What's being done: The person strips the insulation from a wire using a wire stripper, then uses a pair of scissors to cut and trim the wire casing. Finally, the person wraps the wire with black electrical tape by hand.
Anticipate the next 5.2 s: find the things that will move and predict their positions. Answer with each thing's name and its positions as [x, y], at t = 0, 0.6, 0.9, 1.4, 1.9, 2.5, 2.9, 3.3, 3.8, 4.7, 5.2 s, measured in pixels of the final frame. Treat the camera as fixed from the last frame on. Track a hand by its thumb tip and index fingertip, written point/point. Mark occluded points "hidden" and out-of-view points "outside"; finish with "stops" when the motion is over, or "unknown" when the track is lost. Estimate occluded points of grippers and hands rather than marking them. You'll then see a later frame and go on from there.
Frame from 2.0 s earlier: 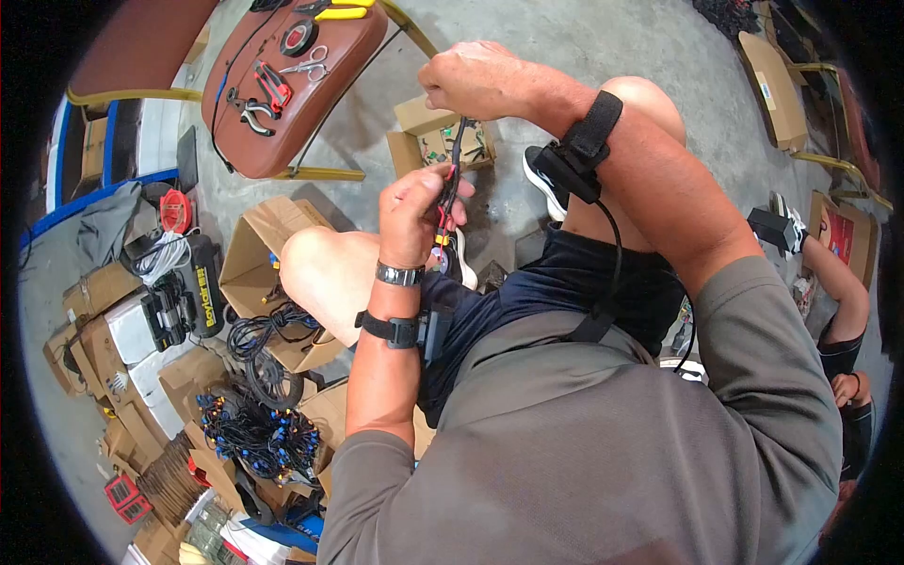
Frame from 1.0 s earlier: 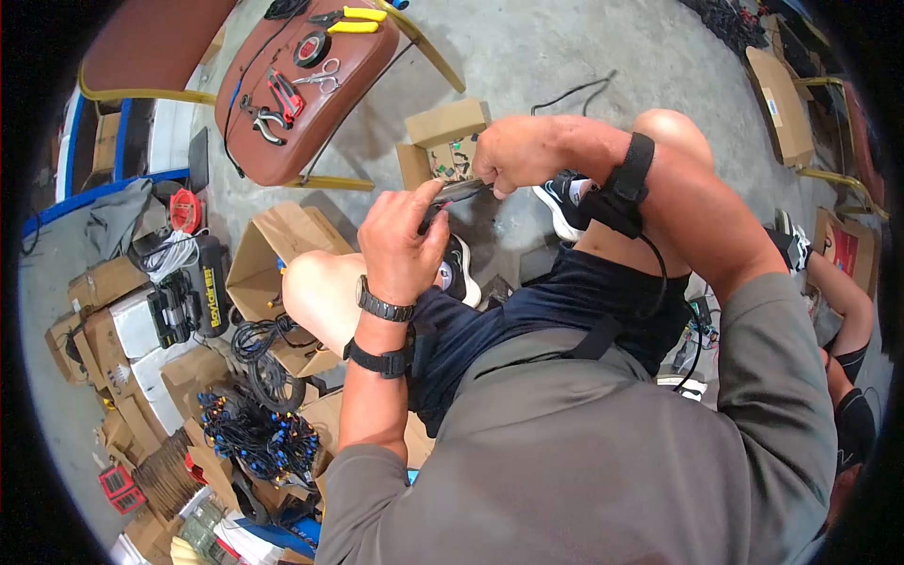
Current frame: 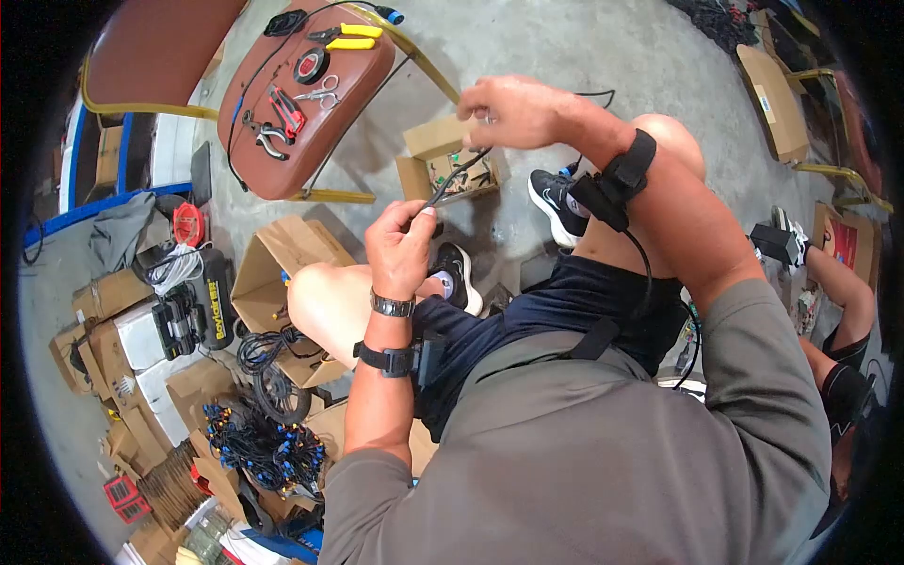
black cable with blue connector: [458, 169] [476, 104] [478, 101] [490, 171] [478, 141] [496, 194] [470, 133] [468, 149] [440, 164] [443, 172] [448, 170]
small silver scissors: [319, 93] [319, 93] [319, 93] [319, 93] [319, 93] [318, 99] [358, 89] [494, 233] [479, 262] stops
left hand: [429, 210]/[430, 209] [445, 188]/[441, 174] [454, 183]/[458, 181] [468, 225]/[473, 224] [495, 233]/[495, 233] [488, 216]/[491, 214] [474, 197]/[480, 190] [467, 226]/[469, 200] [454, 259]/[445, 224] [461, 260]/[450, 221] [461, 256]/[454, 220]
right hand: [468, 133]/[464, 112] [469, 51]/[458, 28] [470, 42]/[454, 20] [482, 122]/[466, 110] [368, 95]/[368, 87] [323, 103]/[322, 88] [360, 108]/[361, 100] [508, 280]/[492, 262] [495, 300]/[473, 291] stops

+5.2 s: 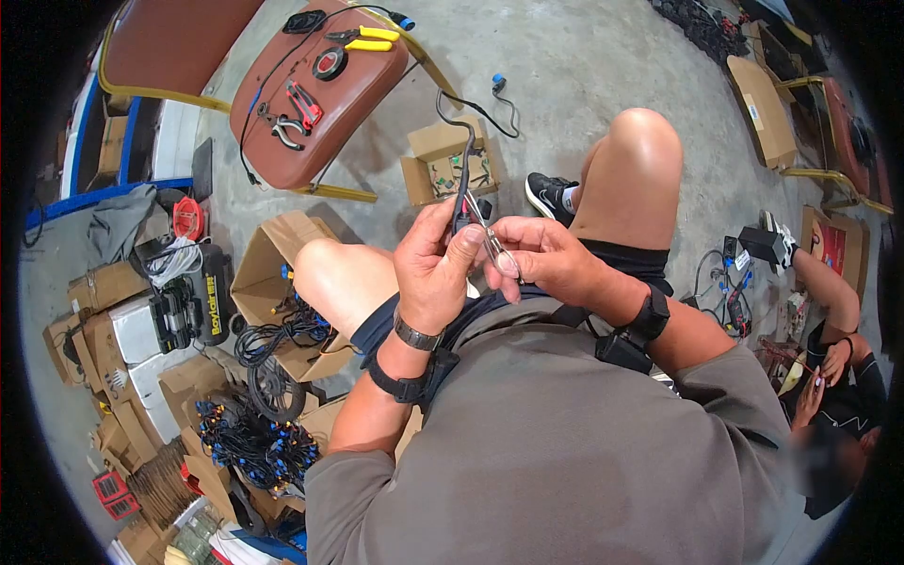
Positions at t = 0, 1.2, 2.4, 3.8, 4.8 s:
black cable with blue connector: [466, 155] [474, 156] [463, 178] [444, 181] [462, 187]
small silver scissors: [490, 240] [505, 254] [501, 261] [509, 280] [521, 261]
left hand: [475, 229]/[469, 200] [484, 244]/[472, 206] [470, 245]/[476, 229] [487, 267]/[470, 256] [482, 258]/[478, 243]
right hand: [504, 262]/[484, 259] [527, 275]/[505, 285] [516, 281]/[505, 287] [531, 298]/[516, 307] [542, 282]/[534, 288]

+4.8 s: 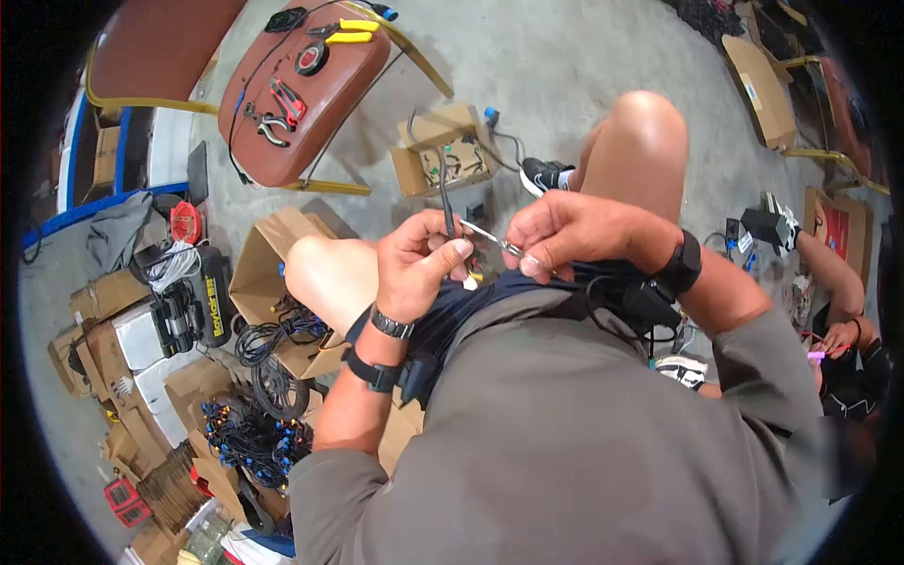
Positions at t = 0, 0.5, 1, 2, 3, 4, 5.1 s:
black cable with blue connector: [442, 172] [443, 195] [430, 217] [454, 214] [464, 218] [453, 198] [447, 223]
small silver scissors: [506, 246] [483, 196] [442, 168] [455, 165] [467, 161] [478, 150] [463, 206]
left hand: [466, 245]/[461, 229] [443, 241]/[453, 230] [435, 244]/[439, 233] [454, 239]/[465, 239] [460, 240]/[469, 238] [444, 218]/[451, 213] [420, 237]/[417, 235]
right hand: [529, 267]/[521, 275] [501, 225]/[489, 212] [428, 186]/[432, 174] [444, 189]/[438, 171] [455, 190]/[448, 173] [462, 174]/[460, 153] [471, 226]/[463, 204]

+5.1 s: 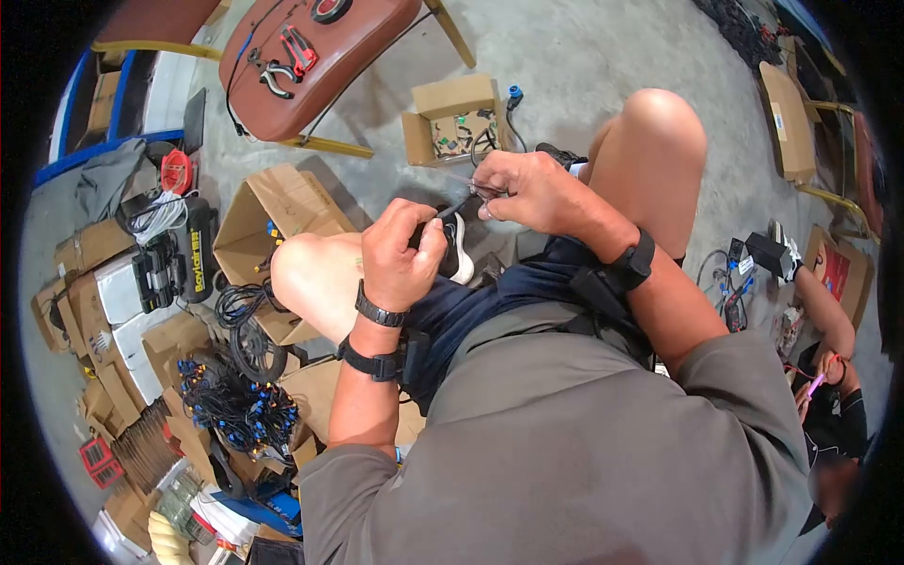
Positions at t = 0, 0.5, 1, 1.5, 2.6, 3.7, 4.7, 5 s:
black cable with blue connector: [466, 206] [461, 215] [461, 223] [449, 189] [420, 179] [419, 306] [411, 212] [411, 221]
small silver scissors: [483, 188] [461, 210] [472, 219] [453, 179] [341, 33] stops
left hand: [434, 220]/[431, 217] [438, 209]/[437, 194] [442, 211]/[446, 210] [433, 196]/[432, 190] [399, 184]/[400, 169] [392, 312]/[381, 289] [377, 229]/[393, 227] [387, 242]/[392, 224]
right hand: [490, 212]/[485, 186] [478, 232]/[476, 205] [483, 243]/[479, 211] [481, 194]/[472, 176] [426, 162]/[435, 172] [449, 326]/[459, 336] [444, 219]/[460, 201] [442, 226]/[456, 205]

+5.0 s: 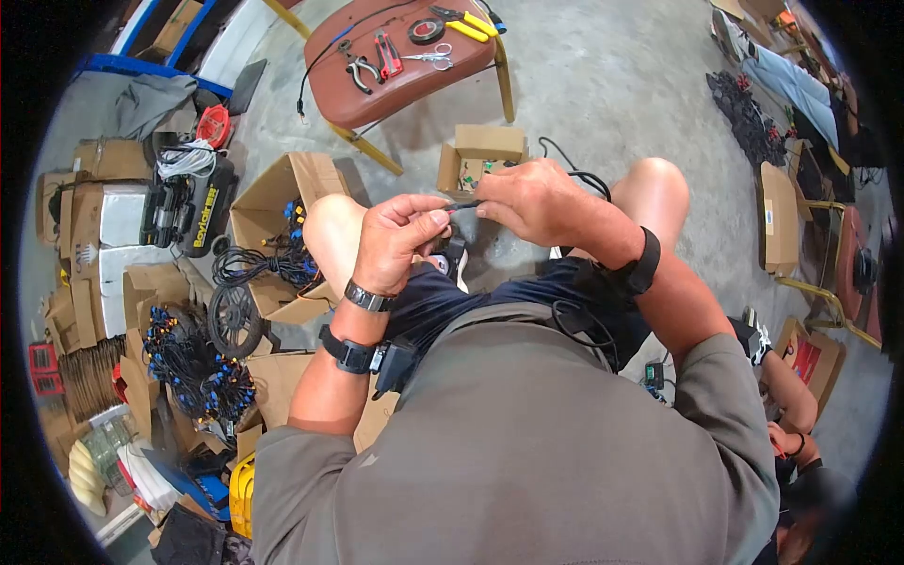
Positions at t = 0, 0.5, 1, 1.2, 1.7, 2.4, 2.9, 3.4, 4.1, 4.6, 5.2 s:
black cable with blue connector: [465, 205] [474, 210] [475, 215] [476, 216] [468, 221] [464, 229] [471, 225] [478, 225] [490, 234] [482, 228] [484, 227]
left hand: [443, 214]/[447, 205] [441, 226]/[442, 195] [450, 226]/[451, 199] [451, 226]/[452, 200] [457, 235]/[456, 198] [464, 241]/[458, 196] [473, 241]/[467, 188] [460, 236]/[459, 207] [469, 237]/[471, 239] [459, 224]/[464, 233] [459, 222]/[460, 236]
right hand: [486, 214]/[500, 202] [486, 224]/[480, 206] [474, 227]/[475, 214] [474, 227]/[478, 216] [478, 224]/[485, 229] [476, 222]/[481, 219] [476, 216]/[490, 213] [495, 225]/[493, 219] [512, 233]/[508, 233] [506, 231]/[506, 233] [506, 227]/[514, 221]

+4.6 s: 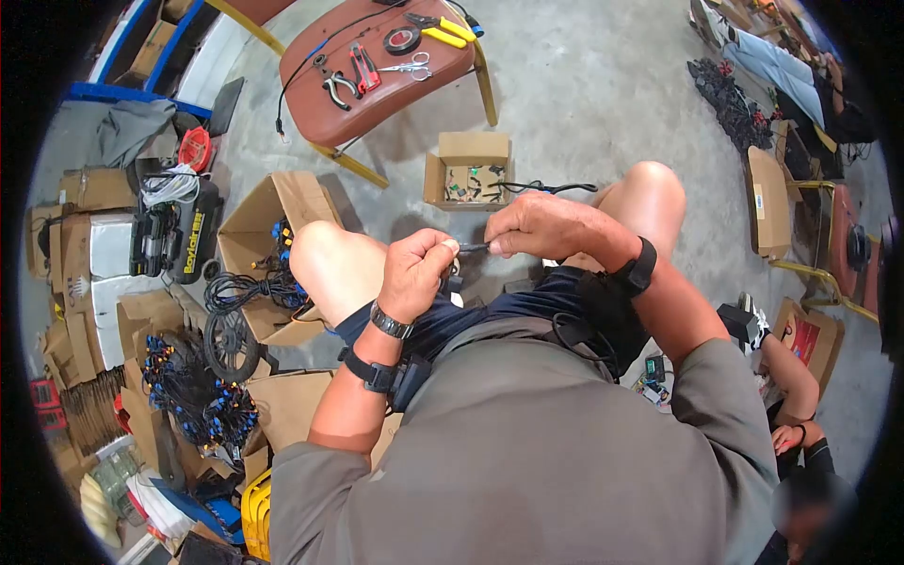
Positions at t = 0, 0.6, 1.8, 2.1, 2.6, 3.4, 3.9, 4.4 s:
black cable with blue connector: [473, 247] [475, 245] [495, 253] [495, 251] [514, 97] [494, 217] [515, 170] [522, 171]
left hand: [450, 244]/[456, 253] [450, 242]/[452, 256] [475, 254]/[478, 258] [477, 251]/[476, 250] [488, 111]/[487, 108] [474, 227]/[480, 229] [490, 222]/[495, 226] [498, 230]/[504, 239]
right hand: [498, 249]/[499, 250] [498, 245]/[506, 237] [514, 261]/[510, 257] [516, 262]/[520, 258] [546, 101]/[559, 84] [505, 208]/[518, 221] [505, 184]/[502, 187] [530, 138]/[520, 146]

